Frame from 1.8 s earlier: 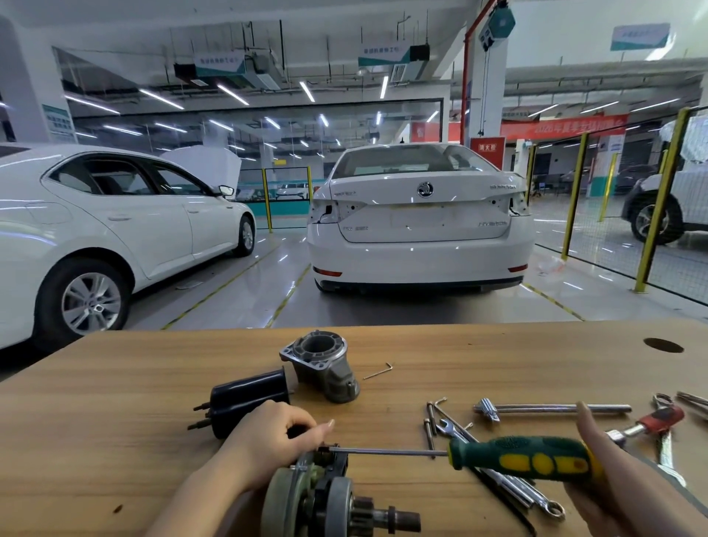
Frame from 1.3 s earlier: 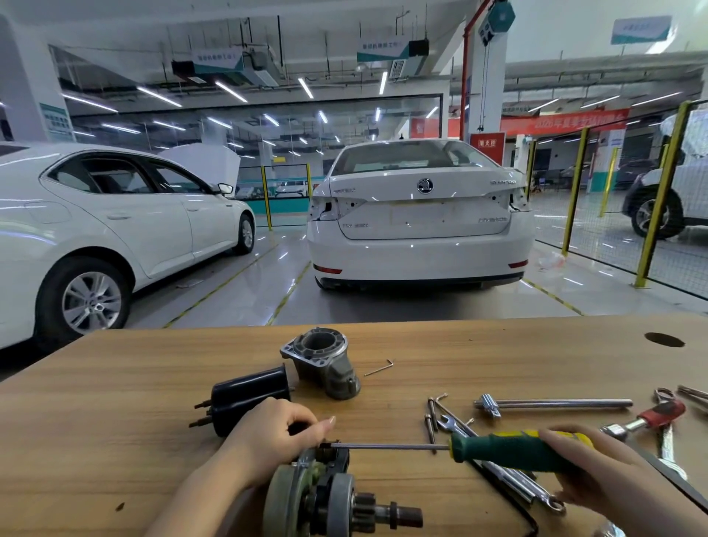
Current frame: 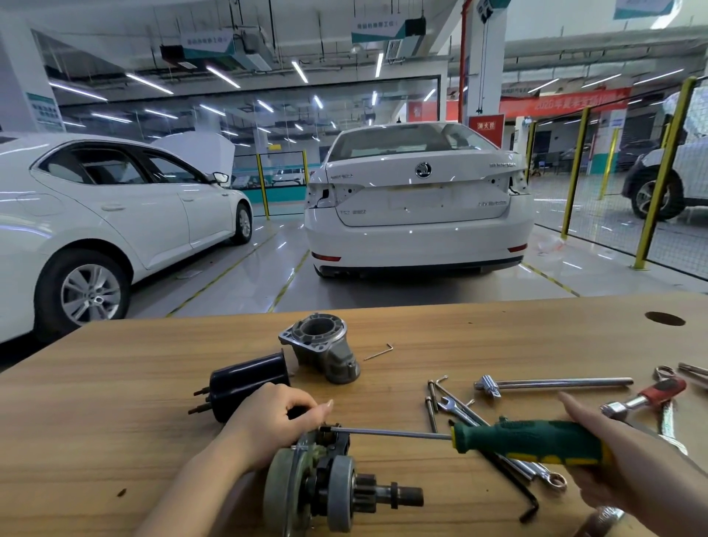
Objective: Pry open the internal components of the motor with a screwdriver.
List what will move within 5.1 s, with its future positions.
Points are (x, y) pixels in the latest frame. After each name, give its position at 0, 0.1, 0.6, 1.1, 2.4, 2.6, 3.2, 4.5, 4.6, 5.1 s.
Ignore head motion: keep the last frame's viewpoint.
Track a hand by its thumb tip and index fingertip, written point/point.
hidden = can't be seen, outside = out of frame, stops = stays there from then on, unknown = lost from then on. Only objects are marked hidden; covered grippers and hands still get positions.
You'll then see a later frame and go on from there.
green and yellow screwdriver: (494, 438) (494, 436) (485, 429) (457, 378) (457, 387) (455, 382) (457, 384) (461, 390) stops
starter motor gear assembly with solenoid: (315, 482) (315, 481) (313, 476) (317, 448) (318, 453) stops
left hand: (332, 404)/(320, 437) (334, 404)/(320, 442) (339, 400)/(324, 438) (322, 384)/(309, 418) (321, 385)/(314, 417) (321, 384)/(314, 416) (324, 383)/(316, 414) stops
right hand: (544, 404)/(562, 457) (542, 412)/(538, 447) (524, 423)/(521, 416) (509, 335)/(506, 356) (504, 359)/(507, 368) (506, 359)/(501, 363) (517, 351)/(491, 356) (525, 351)/(492, 352) (528, 348)/(493, 357) (512, 366)/(505, 358)

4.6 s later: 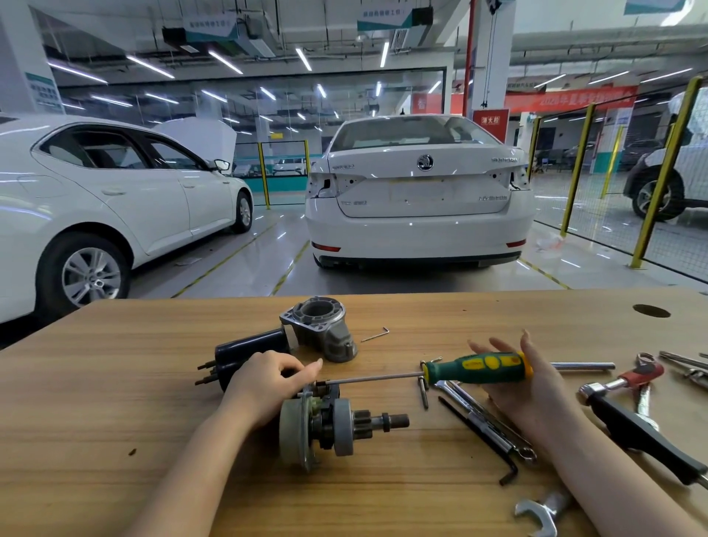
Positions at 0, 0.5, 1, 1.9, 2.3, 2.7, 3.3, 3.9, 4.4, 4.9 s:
left hand: (319, 359)/(314, 384) (323, 360)/(315, 384) (311, 356)/(291, 398) (315, 356)/(290, 397) (314, 357)/(291, 399) (315, 357)/(304, 399) (315, 356)/(299, 399) (315, 357)/(306, 399) (326, 362)/(317, 383) (323, 362)/(316, 386)
right hand: (516, 331)/(483, 340) (500, 348)/(494, 341) (506, 336)/(485, 347) (526, 333)/(497, 332) (559, 328)/(494, 345) (531, 341)/(525, 334) (523, 344)/(520, 328) (523, 334)/(509, 331) (505, 336)/(515, 321) (497, 343)/(507, 321)

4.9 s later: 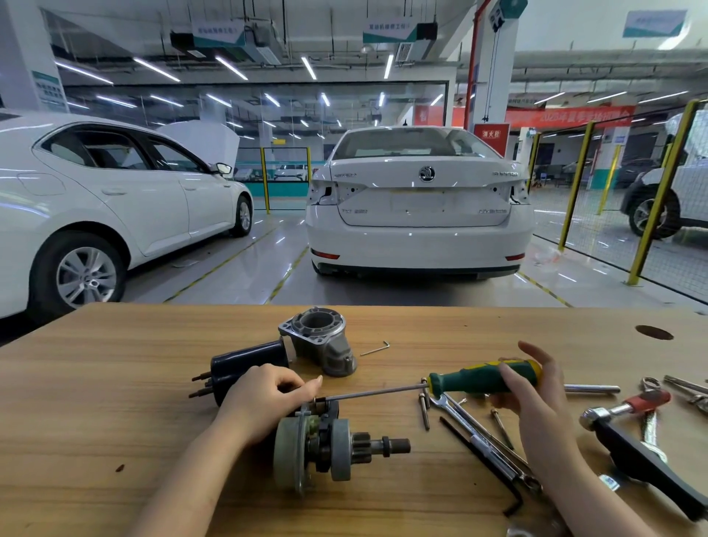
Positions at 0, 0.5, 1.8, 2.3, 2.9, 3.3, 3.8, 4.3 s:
green and yellow screwdriver: (457, 381) (454, 381) (483, 406) (464, 376) (461, 392) stops
starter motor gear assembly with solenoid: (312, 443) (304, 443) (315, 475) (327, 441) stops
left hand: (323, 378)/(314, 403) (312, 377)/(312, 396) (328, 407)/(307, 426) (326, 377)/(314, 400) (327, 375)/(316, 403) (327, 375)/(317, 402) (327, 374)/(319, 396) (327, 373)/(319, 393)
right hand: (502, 364)/(513, 341) (493, 366)/(503, 347) (561, 367)/(559, 376) (532, 335)/(510, 341) (504, 379)/(501, 359) (535, 359)/(504, 363) (511, 367)/(504, 378) (533, 349)/(505, 395)

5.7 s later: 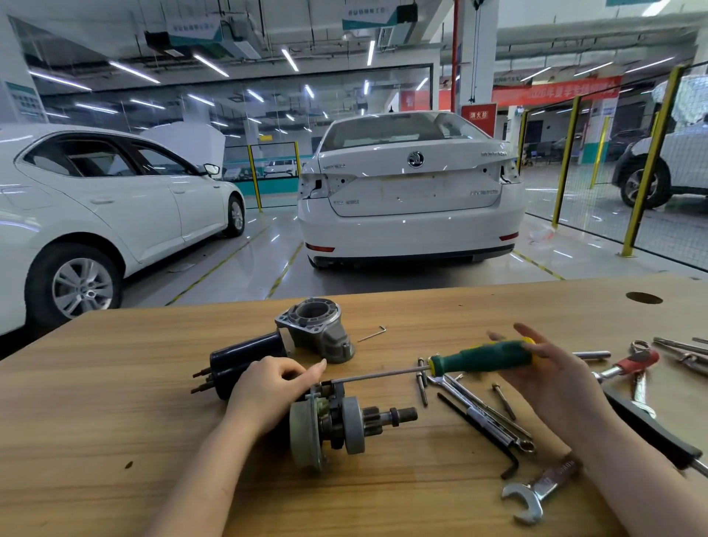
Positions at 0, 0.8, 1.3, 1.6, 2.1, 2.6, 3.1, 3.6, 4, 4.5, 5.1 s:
green and yellow screwdriver: (459, 362) (458, 363) (462, 372) (459, 368) (461, 371) (458, 367) (460, 379) (464, 384) (458, 381) (456, 360) (457, 374)
right hand: (519, 343)/(505, 322) (508, 343)/(506, 320) (531, 320)/(495, 342) (505, 334)/(504, 333) (531, 323)/(492, 354) (506, 348)/(495, 331) (497, 348)/(494, 365) (523, 322)/(490, 352) (483, 356)/(502, 342) (501, 338)/(495, 340) (499, 337)/(498, 360)

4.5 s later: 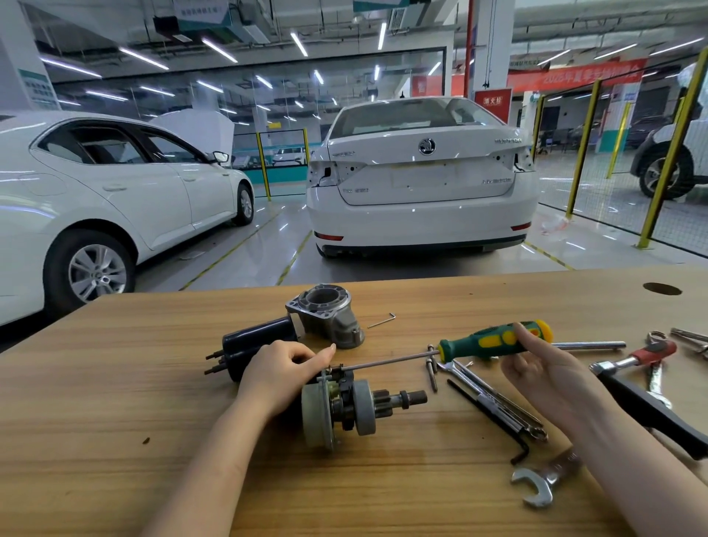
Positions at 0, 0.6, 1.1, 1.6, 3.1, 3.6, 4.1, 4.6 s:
green and yellow screwdriver: (467, 347) (468, 361) (473, 363) (469, 362) (479, 348) (480, 344) (483, 333) (481, 326)
starter motor gear assembly with solenoid: (337, 404) (338, 404) (338, 404) (337, 404) (336, 404) (337, 406) (360, 411) (360, 411)
left hand: (332, 344)/(327, 364) (332, 345)/(327, 365) (332, 344)/(325, 364) (331, 344)/(326, 363) (326, 343)/(333, 351) (322, 340)/(332, 358) (324, 327)/(320, 333) (325, 335)/(328, 340)
right hand: (514, 326)/(507, 327) (511, 325)/(510, 348) (517, 338)/(510, 352) (512, 335)/(504, 353) (524, 329)/(515, 346) (528, 328)/(519, 345) (536, 322)/(528, 338) (529, 318)/(522, 331)

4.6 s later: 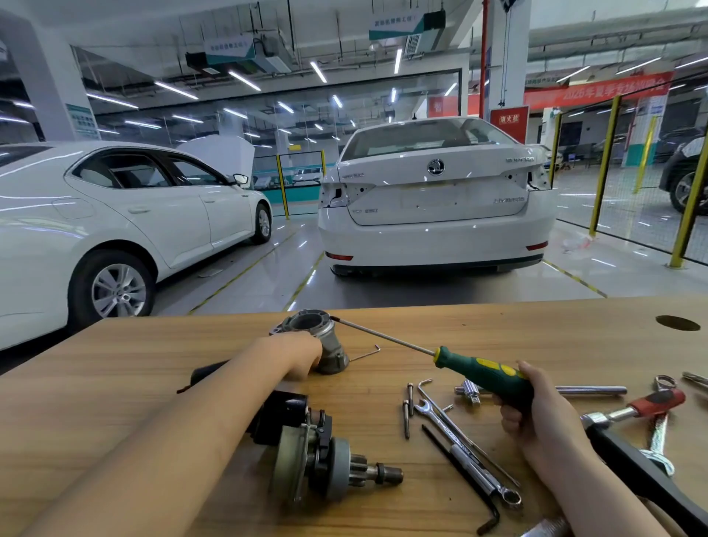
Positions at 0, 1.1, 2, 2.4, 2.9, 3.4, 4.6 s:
starter motor gear assembly with solenoid: (310, 456) (310, 456) (310, 456) (317, 457) (302, 465) (276, 485) (298, 410)
short steel bolt: (406, 420) (407, 427) (350, 442) stops
left hand: (302, 369)/(307, 373) (439, 417)/(434, 413) (313, 530)/(364, 417) (290, 525)/(355, 418) outside/(301, 460) outside/(289, 460) (283, 426)/(321, 375)

